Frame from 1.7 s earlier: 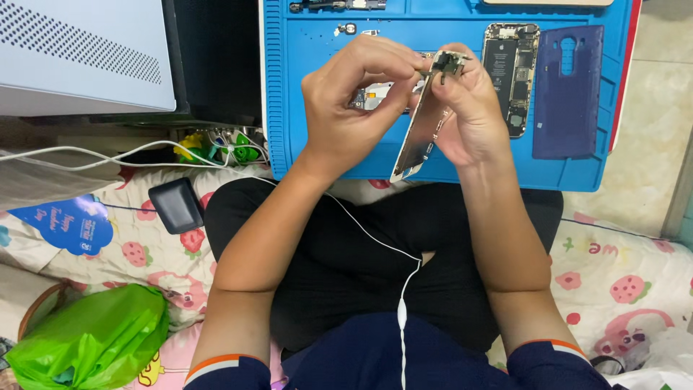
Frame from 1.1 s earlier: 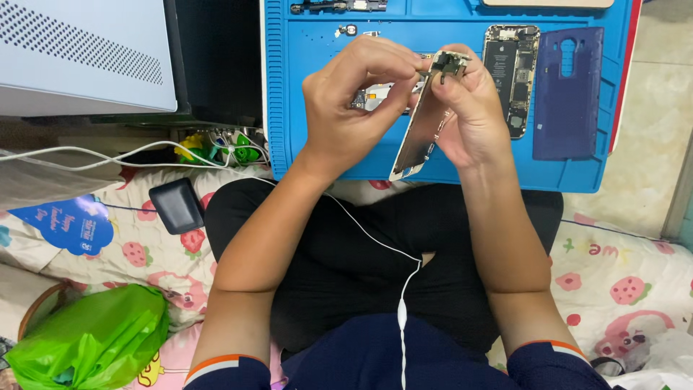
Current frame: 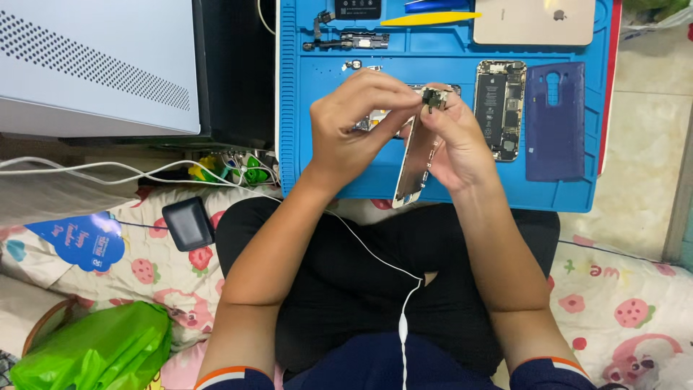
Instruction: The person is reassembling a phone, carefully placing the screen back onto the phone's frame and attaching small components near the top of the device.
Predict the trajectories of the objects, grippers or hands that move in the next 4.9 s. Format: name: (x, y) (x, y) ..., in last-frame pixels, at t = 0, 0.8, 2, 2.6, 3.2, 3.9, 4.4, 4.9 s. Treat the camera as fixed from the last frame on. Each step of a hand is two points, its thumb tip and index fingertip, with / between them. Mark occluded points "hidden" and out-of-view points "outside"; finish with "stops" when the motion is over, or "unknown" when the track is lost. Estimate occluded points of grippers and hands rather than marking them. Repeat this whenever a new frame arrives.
white-framed phone screen assembly: (419, 146) (417, 153) (413, 156) (412, 156) (423, 129) (435, 116) (431, 112) (429, 113)
left hand: (415, 110)/(416, 109) (422, 112)/(422, 106) (421, 109)/(430, 107) (427, 113)/(428, 105) (345, 57)/(339, 52) (321, 57)/(303, 52) (326, 64)/(319, 62) (320, 61)/(305, 60)
right hand: (423, 117)/(427, 95) (421, 112)/(417, 101) (423, 112)/(411, 102) (420, 113)/(410, 99) (428, 108)/(427, 89) (440, 95)/(478, 83) (430, 99)/(439, 93) (428, 100)/(433, 94)

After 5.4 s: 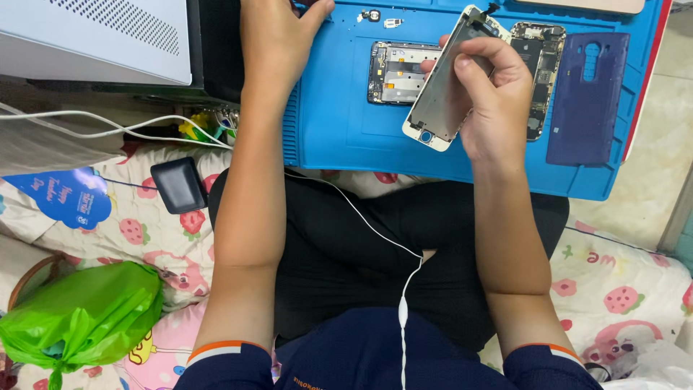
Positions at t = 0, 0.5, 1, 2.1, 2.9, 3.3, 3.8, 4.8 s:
small metal screwdriver bit: hidden (363, 16) (436, 64) (438, 66) hidden hidden hidden hidden
left hand: (329, 6)/(306, 1) (361, 9)/(350, 1) (434, 62)/(431, 52) (436, 63)/(434, 52) (440, 63)/(432, 60) (438, 62)/(432, 61) outside (333, 11)/outside
right hand: (458, 64)/(463, 56) (446, 67)/(453, 50) (427, 78)/(439, 68) (428, 78)/(446, 86) (430, 76)/(448, 86) (420, 76)/(442, 71) (459, 63)/(472, 45) (464, 61)/(478, 44)

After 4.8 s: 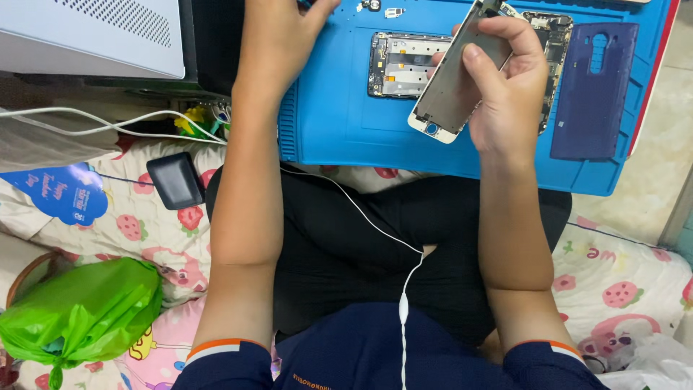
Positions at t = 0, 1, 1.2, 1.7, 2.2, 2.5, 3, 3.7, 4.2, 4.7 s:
white-framed phone screen assembly: (465, 70) (456, 73) (455, 73) (454, 77) (449, 80) (456, 76) (464, 75) (473, 76) stops
small metal screwdriver bit: hidden hidden hidden (414, 43) (424, 49) (431, 52) (442, 59) (446, 64) hidden hidden
left hand: (332, 1)/outside (348, 8)/(334, 1) (351, 2)/(329, 2) (412, 37)/(401, 17) (436, 49)/(417, 40) (439, 53)/(425, 44) (440, 55)/(426, 46) (446, 61)/(430, 52) stops
right hand: (469, 53)/(483, 35) (455, 55)/(462, 44) (453, 56)/(459, 45) (423, 73)/(436, 58) (422, 72)/(432, 69) (423, 67)/(437, 66) (428, 69)/(444, 73) (431, 72)/(451, 81) stops

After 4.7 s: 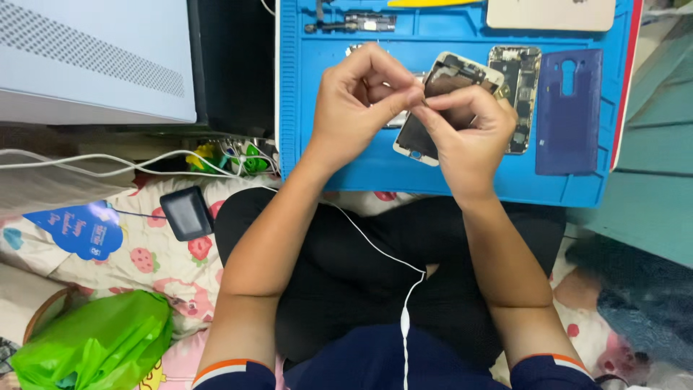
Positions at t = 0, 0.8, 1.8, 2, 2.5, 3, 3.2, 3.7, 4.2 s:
small metal screwdriver bit: hidden hidden (429, 98) (429, 101) (428, 102) (427, 104) (428, 104) (422, 96) (417, 88)
left hand: (421, 96)/(405, 91) (418, 93)/(406, 86) (423, 98)/(408, 89) (422, 99)/(407, 92) (424, 100)/(408, 95) (422, 102)/(406, 92) (423, 101)/(407, 91) (423, 102)/(408, 93) (412, 87)/(394, 77)
right hand: (411, 103)/(431, 112) (415, 102)/(432, 107) (417, 105)/(439, 111) (417, 106)/(440, 111) (417, 106)/(439, 110) (416, 108)/(438, 111) (415, 107)/(437, 111) (413, 107)/(435, 110) (437, 105)/(461, 83)

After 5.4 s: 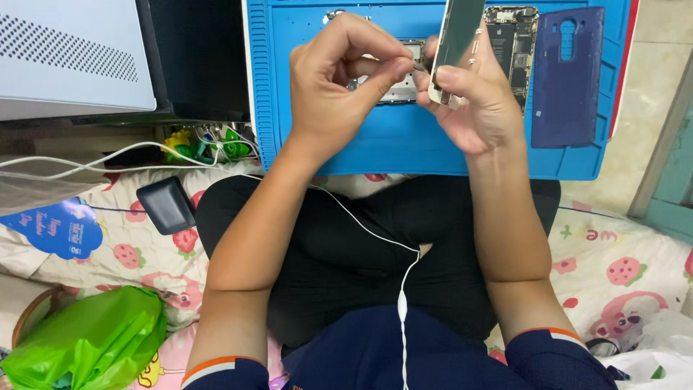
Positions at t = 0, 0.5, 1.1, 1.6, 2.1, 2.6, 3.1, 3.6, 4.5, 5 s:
white-framed phone screen assembly: (456, 41) (453, 44) (455, 27) (452, 27) (454, 25) (469, 18) (458, 32) stops
left hand: (412, 68)/(397, 62) (418, 72)/(405, 67) (418, 73)/(406, 67) (419, 82)/(410, 74) (417, 75)/(417, 58) (423, 69)/(422, 77) (420, 71)/(428, 60) (421, 73)/(428, 47) (411, 73)/(427, 59) (411, 72)/(414, 78)
right hand: (437, 80)/(451, 30) (431, 83)/(447, 31) (436, 74)/(449, 28) (426, 77)/(445, 19) (429, 77)/(446, 18) (429, 73)/(464, 12) (436, 67)/(449, 27) (427, 74)/(455, 13) (429, 73)/(449, 26) (425, 75)/(456, 23)

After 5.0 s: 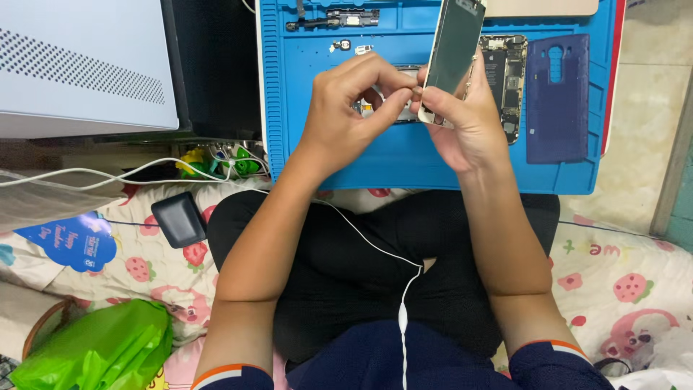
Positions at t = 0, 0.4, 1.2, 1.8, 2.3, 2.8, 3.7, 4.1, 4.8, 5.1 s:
white-framed phone screen assembly: (453, 58) (453, 53) (451, 54) (455, 59) (450, 54) (450, 34) (466, 85) (443, 96) (424, 105) (430, 105)
small metal screwdriver bit: (416, 93) hidden hidden hidden (408, 92) (363, 53) hidden hidden (384, 82) (395, 91)
left hand: (408, 95)/(411, 101) (410, 90)/(400, 108) (416, 95)/(419, 90) (413, 97)/(418, 79) (407, 103)/(417, 83) (362, 60)/(362, 55) unknown
right hand: (422, 98)/(450, 52) (422, 97)/(448, 49) (422, 95)/(445, 48) (427, 91)/(447, 46) (422, 94)/(447, 39) (455, 72)/(473, 24) (477, 58)/(521, 11) (448, 69)/(467, 44) (398, 98)/(408, 84) (400, 97)/(408, 91)

